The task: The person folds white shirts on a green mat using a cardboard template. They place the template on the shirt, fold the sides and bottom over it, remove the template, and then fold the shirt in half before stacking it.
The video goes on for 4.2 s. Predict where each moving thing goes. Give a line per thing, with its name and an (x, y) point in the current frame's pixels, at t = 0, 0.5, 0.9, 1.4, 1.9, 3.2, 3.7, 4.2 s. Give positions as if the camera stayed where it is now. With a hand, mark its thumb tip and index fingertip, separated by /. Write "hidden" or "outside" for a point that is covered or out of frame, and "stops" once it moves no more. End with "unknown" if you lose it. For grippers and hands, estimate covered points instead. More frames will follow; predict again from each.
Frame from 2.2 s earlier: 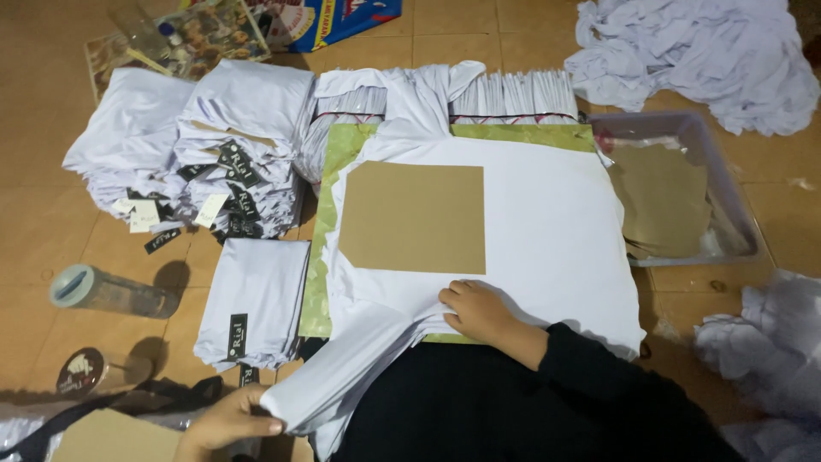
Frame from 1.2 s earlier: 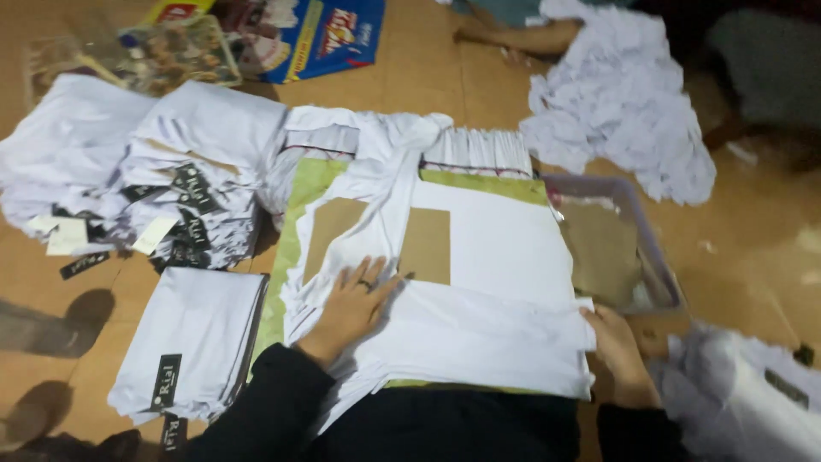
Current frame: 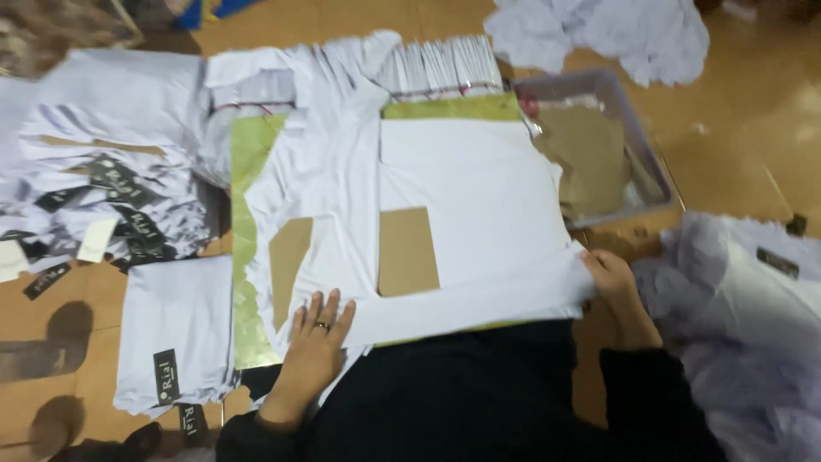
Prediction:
white long-sleeved shirt: (410, 244) (425, 237) (411, 232) (408, 225) (414, 233) (429, 237) (435, 232) (437, 228)
left hand: (341, 352)/(352, 304) (358, 293)/(341, 252) (349, 284)/(322, 247) (335, 287)/(305, 244) (321, 279)/(319, 271) (317, 301)/(322, 304) (394, 267)/(409, 246) (426, 279)/(416, 234)
right hand: (584, 254)/(586, 268) (531, 258)/(539, 224) (434, 248)/(415, 245) (370, 151)/(361, 152) (516, 63)/(523, 40) (542, 247)/(551, 216) (543, 231)/(544, 220) (577, 221)/(571, 214)

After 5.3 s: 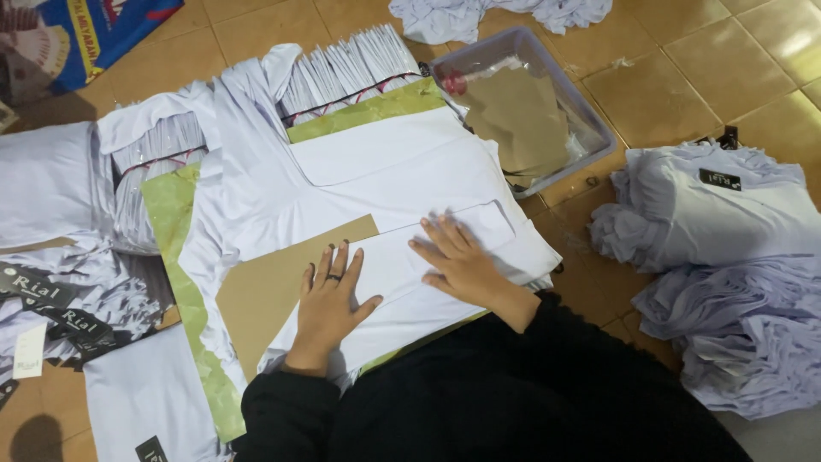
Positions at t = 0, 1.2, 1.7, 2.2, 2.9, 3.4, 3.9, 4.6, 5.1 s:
white long-sleeved shirt: (378, 244) (374, 240) (364, 246) (362, 246) (368, 240) (369, 237) (361, 263) (375, 284) (368, 287)
left hand: (383, 298)/(361, 252) (223, 254)/(211, 262) (218, 264)/(210, 270) (190, 248)/(185, 252) (223, 208)/(213, 218) (221, 191)/(223, 203) (274, 330)/(271, 335) (267, 336)/(268, 348) (269, 335)/(268, 346)
right hand: (425, 267)/(415, 238) (348, 235)/(349, 226) (344, 235)/(342, 229) (343, 238)/(341, 232) (346, 237)/(341, 231) (346, 238)/(336, 213) (359, 240)/(345, 231) (541, 207)/(536, 198) (483, 193)/(513, 163)

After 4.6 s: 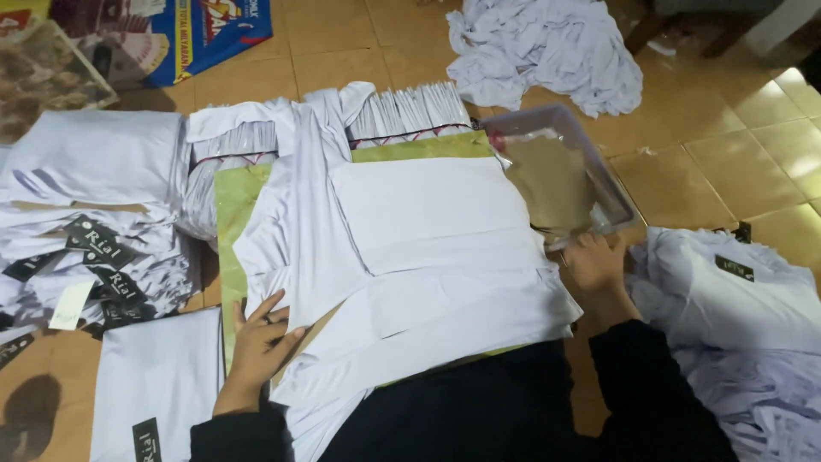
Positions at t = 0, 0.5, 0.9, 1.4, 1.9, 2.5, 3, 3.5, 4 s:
white long-sleeved shirt: (410, 302) (405, 302) (393, 301) (386, 305) (407, 317) (426, 299) (431, 300) (423, 300) (423, 305)
left hand: (302, 330)/(299, 343) (304, 330)/(299, 341) (304, 331)/(301, 329) (300, 334)/(300, 322) (295, 337)/(302, 334) (299, 336)/(298, 339) (438, 333)/(444, 299) (442, 347)/(433, 289) (436, 346)/(434, 289)
right hand: (572, 260)/(569, 251) (525, 234)/(554, 214) (356, 221)/(356, 214) (405, 164)/(394, 154) (717, 391)/(697, 397) (566, 258)/(562, 254) (557, 265)/(558, 264) (542, 264)/(547, 253) (492, 281)/(504, 246)

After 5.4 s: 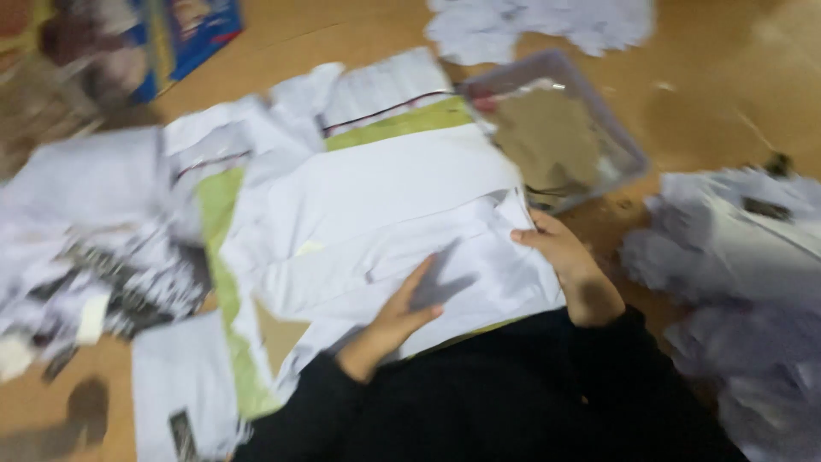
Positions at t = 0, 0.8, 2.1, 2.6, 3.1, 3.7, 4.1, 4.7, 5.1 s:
white long-sleeved shirt: (404, 282) (344, 310) (334, 294) (368, 294) (365, 310) (360, 309) (354, 313) (155, 378) (187, 381)
left hand: (440, 305)/(431, 255) (266, 320)/(253, 300) (367, 340)/(383, 325) (220, 321)/(223, 284) (232, 332)/(255, 330) (250, 324)/(204, 293) (256, 340)/(272, 324) (129, 444)/(135, 436) (166, 435)/(168, 444)
right hand: (505, 236)/(504, 218) (398, 296)/(383, 269) (392, 301)/(381, 284) (435, 282)/(426, 261) (431, 291)/(422, 274) (424, 290)/(415, 275) (412, 272)/(404, 272) (414, 274)/(396, 271) (423, 274)/(408, 279)

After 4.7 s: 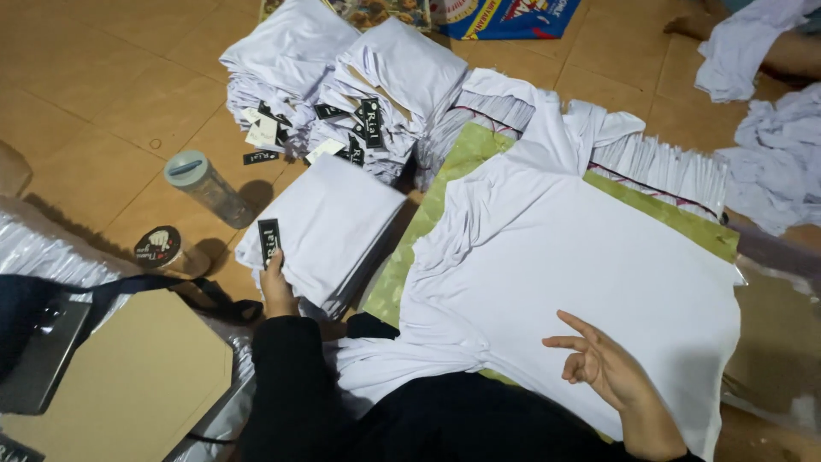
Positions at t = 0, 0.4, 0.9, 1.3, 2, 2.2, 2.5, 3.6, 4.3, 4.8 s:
white long-sleeved shirt: (323, 225) (326, 243) stops
brown cardboard template: (776, 340) (776, 340) (776, 340) (776, 340) (776, 340) (776, 340) (776, 340) (776, 340) (778, 329) (751, 333)
left hand: (279, 251)/(280, 249) (287, 265)/(280, 271) (394, 239)/(378, 222) (409, 224)/(407, 225) (425, 239)/(413, 227) (468, 243)/(467, 203) (493, 224)/(497, 196) (419, 266)/(406, 279) (419, 278)/(404, 250) (412, 281)/(393, 259)
right hand: (586, 333)/(561, 315) (592, 340)/(563, 329) (593, 336)/(605, 309) (593, 340)/(606, 313) (594, 339)/(605, 312) (592, 339)/(605, 312) (594, 341)/(606, 313) (705, 396)/(720, 404) (720, 364)/(733, 359) (710, 362)/(701, 370)

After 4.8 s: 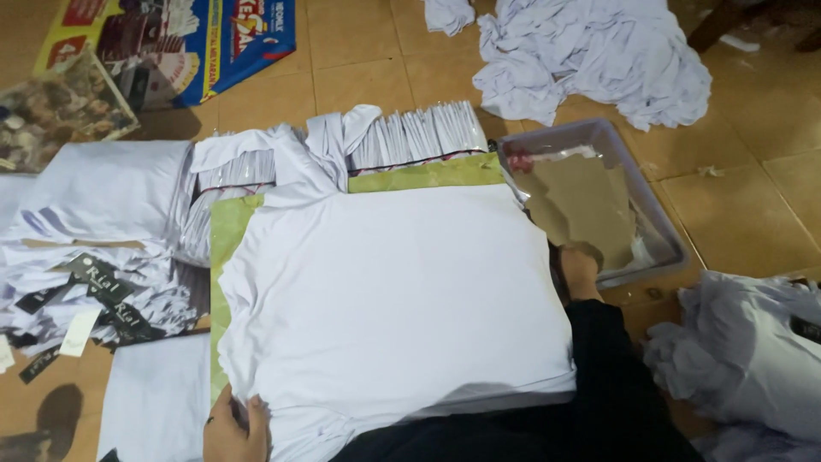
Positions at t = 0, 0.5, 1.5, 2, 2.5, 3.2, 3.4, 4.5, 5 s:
white long-sleeved shirt: (391, 308) (395, 305) (377, 304) (372, 322) (389, 318) (385, 338) (381, 327) (382, 323) (391, 325)
brown cardboard template: (580, 212) (595, 202) (459, 320) (459, 320) (459, 322) (355, 288) (324, 318) (311, 315) (313, 315)
left hand: (255, 400)/(229, 386) (252, 397)/(240, 384) (252, 402)/(244, 391) (249, 401)/(241, 390) (236, 389)/(239, 388) (255, 419)/(258, 402) (273, 440)/(256, 452) (263, 451)/(262, 461) outside
right hand: (569, 253)/(568, 264) (621, 205)/(629, 199) (359, 205)/(357, 206) (590, 304)/(571, 262) (533, 306)/(546, 276) (446, 311)/(450, 302) (405, 330)/(404, 316) (386, 362)/(368, 331) (382, 368)/(367, 337)

